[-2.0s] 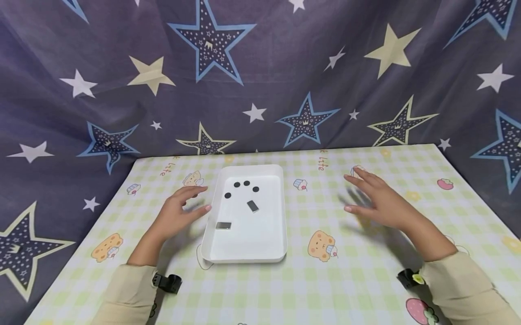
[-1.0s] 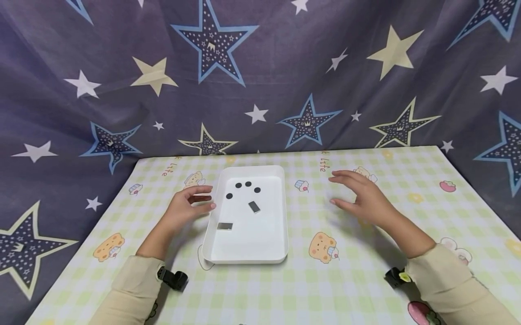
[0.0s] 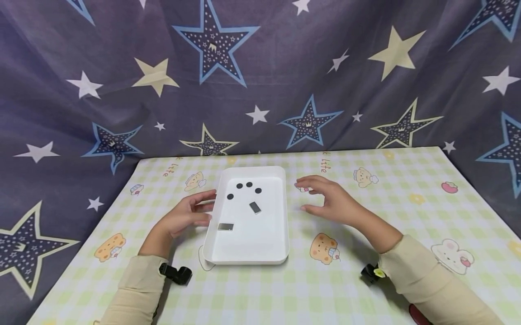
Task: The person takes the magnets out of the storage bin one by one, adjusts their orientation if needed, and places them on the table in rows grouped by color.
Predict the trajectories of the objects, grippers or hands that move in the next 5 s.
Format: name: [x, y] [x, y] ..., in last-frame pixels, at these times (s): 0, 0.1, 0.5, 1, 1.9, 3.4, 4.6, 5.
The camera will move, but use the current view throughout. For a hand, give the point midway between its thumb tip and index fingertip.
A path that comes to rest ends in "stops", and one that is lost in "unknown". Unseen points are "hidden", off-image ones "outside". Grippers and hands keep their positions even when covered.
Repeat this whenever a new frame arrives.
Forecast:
right hand: [291, 197] [289, 197] [282, 197] [272, 196] [254, 195] [245, 191] [249, 209] [250, 208]

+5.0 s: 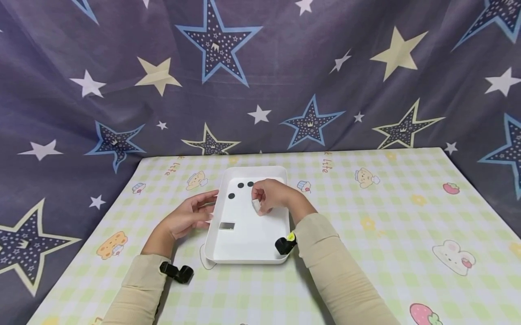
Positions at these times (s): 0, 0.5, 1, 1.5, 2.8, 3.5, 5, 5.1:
rectangular silver magnet: [256, 206] [257, 205] [258, 198] [266, 195] [295, 191] [306, 194] [319, 197] [319, 197]
right hand: [251, 207] [252, 204] [250, 196] [257, 192] [288, 187] [298, 190] [311, 193] [311, 194]

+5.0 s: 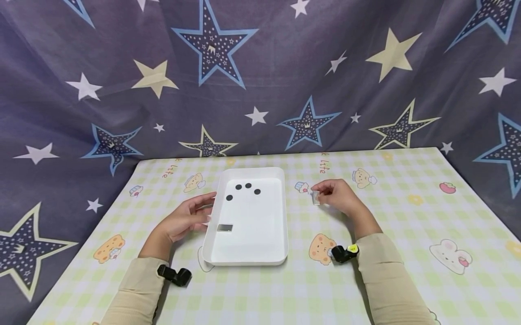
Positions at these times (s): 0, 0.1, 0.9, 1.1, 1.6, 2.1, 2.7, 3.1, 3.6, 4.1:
right hand: [308, 194] [308, 195] [308, 198] [308, 198] [305, 192] [297, 189] [285, 185] [275, 184] [258, 184] [241, 187]

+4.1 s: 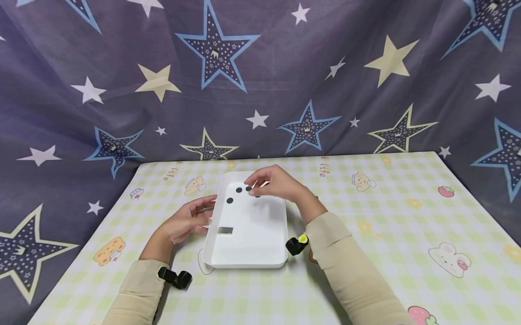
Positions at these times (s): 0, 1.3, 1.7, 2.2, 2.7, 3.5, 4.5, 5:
rectangular silver magnet: [225, 230] [225, 230] [224, 230] [223, 230] [227, 227] [232, 228] [242, 216] [254, 210]
right hand: [242, 189] [223, 224] [223, 226] [223, 228] [228, 223] [230, 224] [237, 212] [248, 205]

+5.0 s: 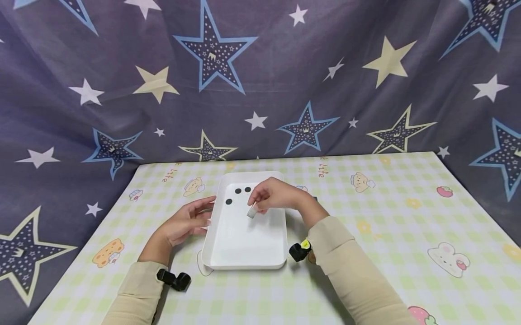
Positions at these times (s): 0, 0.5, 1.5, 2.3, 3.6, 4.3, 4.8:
rectangular silver magnet: [252, 211] [264, 206] [293, 202] [312, 203] [347, 196] [353, 202] [354, 202]
right hand: [247, 206] [258, 201] [283, 194] [302, 194] [337, 187] [344, 193] [343, 200]

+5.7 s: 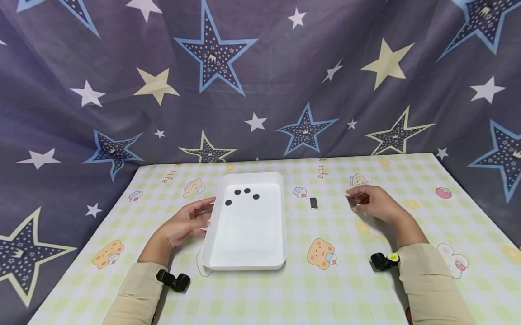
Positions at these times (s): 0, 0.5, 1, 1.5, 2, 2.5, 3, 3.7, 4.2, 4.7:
right hand: [342, 201] [340, 191] [328, 189] [316, 188] [305, 188] [289, 186] [278, 182] [260, 179] [251, 179] [247, 185]

